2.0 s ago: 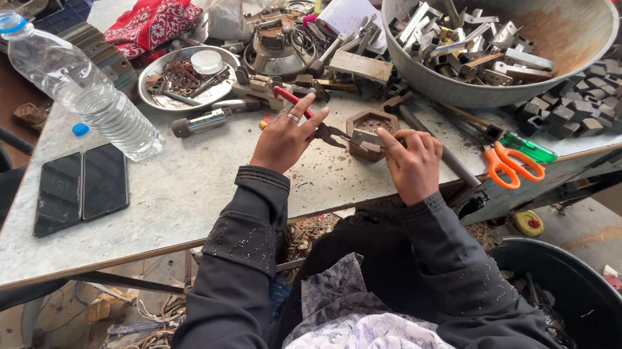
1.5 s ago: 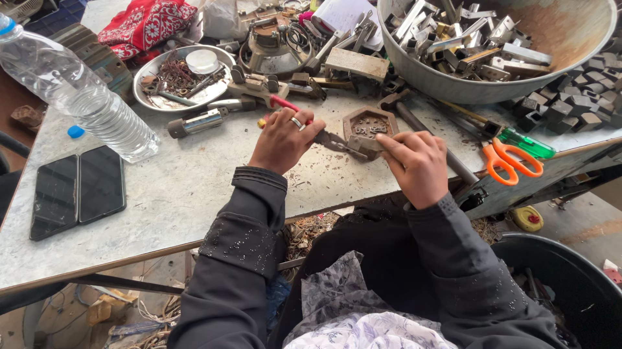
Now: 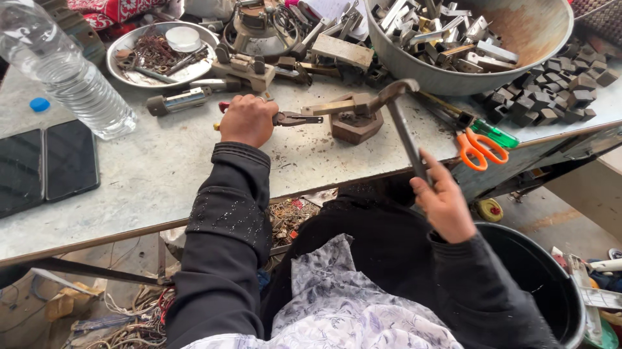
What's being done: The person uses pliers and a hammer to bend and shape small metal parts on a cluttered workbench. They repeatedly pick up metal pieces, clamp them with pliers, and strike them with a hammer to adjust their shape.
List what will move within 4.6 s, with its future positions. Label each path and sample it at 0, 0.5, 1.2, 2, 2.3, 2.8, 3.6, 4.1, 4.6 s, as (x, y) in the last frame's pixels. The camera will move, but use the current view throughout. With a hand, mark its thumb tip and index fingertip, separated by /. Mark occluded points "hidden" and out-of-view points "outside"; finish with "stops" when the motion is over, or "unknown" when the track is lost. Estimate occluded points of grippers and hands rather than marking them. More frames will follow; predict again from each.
metal-handled hammer: (403, 131) (388, 121) (380, 123) (361, 133) (354, 137) (399, 175) (376, 135) (387, 161) hidden
left hand: (266, 110)/(268, 117) (267, 109)/(269, 115) (264, 110)/(265, 117) (265, 108)/(265, 113) (265, 108)/(266, 113) (265, 107)/(265, 114) (263, 101)/(263, 109) (266, 94)/(270, 90) (272, 95)/(279, 90)
right hand: (417, 181)/(424, 148) (401, 165)/(401, 138) (405, 171)/(410, 163) (447, 178)/(456, 147) (385, 194)/(384, 159) (416, 208)/(418, 179) (403, 180)/(405, 144) (404, 205)/(407, 177) (490, 177)/(504, 140)

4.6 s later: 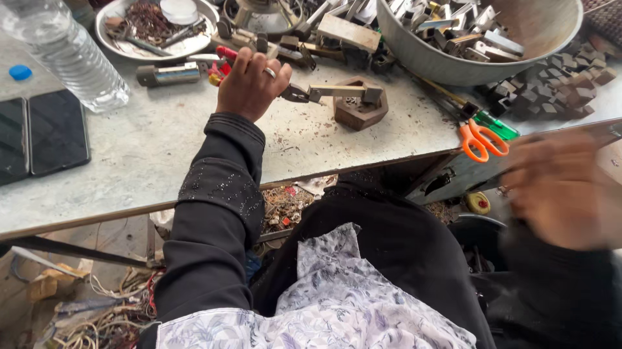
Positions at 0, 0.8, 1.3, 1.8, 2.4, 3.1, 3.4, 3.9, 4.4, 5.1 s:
red-handled pliers: (293, 92) (293, 94) (292, 98) (288, 96) (288, 94) (283, 92) (285, 83) (297, 94) (265, 75) (245, 60)
metal-handled hammer: hidden hidden hidden hidden (398, 126) (401, 85) (414, 105) (433, 100) (433, 80) (433, 80)
flat metal latch with dark end block: (345, 92) (345, 89) (344, 91) (341, 91) (342, 85) (339, 82) (339, 63) (478, 28) stops
left hand: (276, 70)/(283, 65) (275, 73)/(283, 67) (275, 74)/(282, 68) (270, 70)/(273, 70) (270, 88)/(276, 88) (264, 86)/(271, 85) (270, 85)/(281, 73) (290, 89)/(303, 79) (279, 71)/(282, 34) (268, 58)/(258, 40)
right hand: (501, 165)/(517, 127) (411, 160)/(414, 137) (420, 145)/(423, 126) (418, 138)/(426, 104) (421, 168)/(433, 128) (420, 146)/(426, 113) (424, 134)/(418, 113) (411, 150)/(430, 116) (375, 72)/(377, 57) (444, 96)/(461, 75)

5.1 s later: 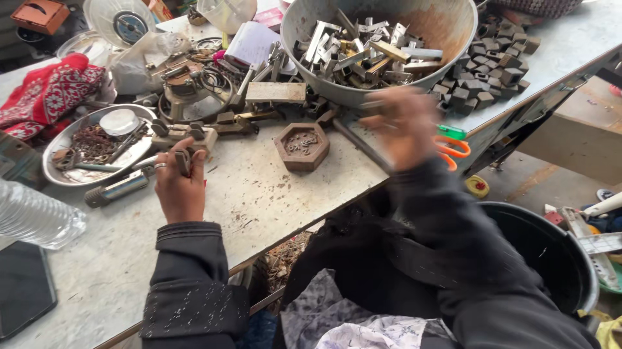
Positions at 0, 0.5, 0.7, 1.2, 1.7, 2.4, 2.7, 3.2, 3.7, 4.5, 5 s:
red-handled pliers: (182, 161) (208, 168) (203, 165) (194, 156) (209, 162) (231, 165) (244, 173) (251, 181) (249, 184) (248, 185) (253, 183)
brass-toned latch with dark end block: (233, 127) (233, 127) (233, 127) (225, 138) (273, 156) (280, 164) (281, 170) (271, 175) (269, 175) (268, 176) (275, 173)
left hand: (202, 151)/(188, 139) (214, 170)/(194, 157) (207, 171)/(187, 152) (196, 167)/(175, 145) (207, 168)/(194, 150) (226, 174)/(216, 153) (230, 182)/(228, 160) (235, 188)/(236, 166) (239, 188)/(236, 172) (239, 196)/(230, 164) (241, 195)/(231, 176)
right hand: (373, 130)/(379, 110) (351, 84)/(351, 58) (265, 139)/(254, 124) (243, 148)/(240, 128) (283, 154)/(282, 127) (286, 174)/(281, 146) (286, 175)/(269, 149) (281, 180)/(264, 155) (288, 184)/(268, 168) (289, 186)/(267, 170) (287, 185)/(277, 162)

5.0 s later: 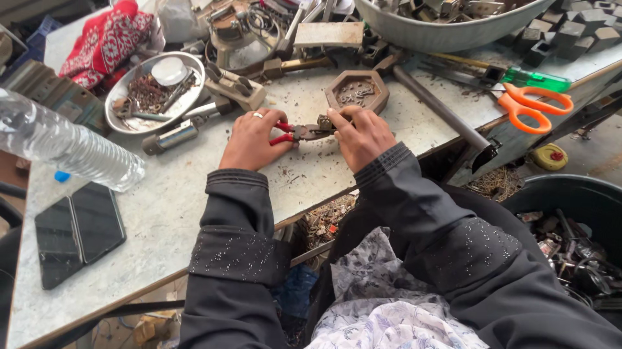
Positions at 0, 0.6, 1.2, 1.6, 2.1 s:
red-handled pliers: (304, 133) (300, 123) (289, 106) (290, 110) (290, 114)
metal-handled hammer: (433, 103) (422, 97) (462, 142) (432, 171) (404, 98)
brass-toned latch with dark end block: (328, 122) (356, 118) (333, 86) (332, 89) (328, 91)
left hand: (292, 144)/(283, 124) (286, 129)/(278, 121) (270, 116)/(263, 115) (270, 122)/(267, 118) (263, 123)/(266, 122)
right hand: (339, 136)/(330, 111) (429, 134)/(435, 102) (488, 188)/(495, 153) (469, 221)/(462, 188) (425, 148)/(428, 109)

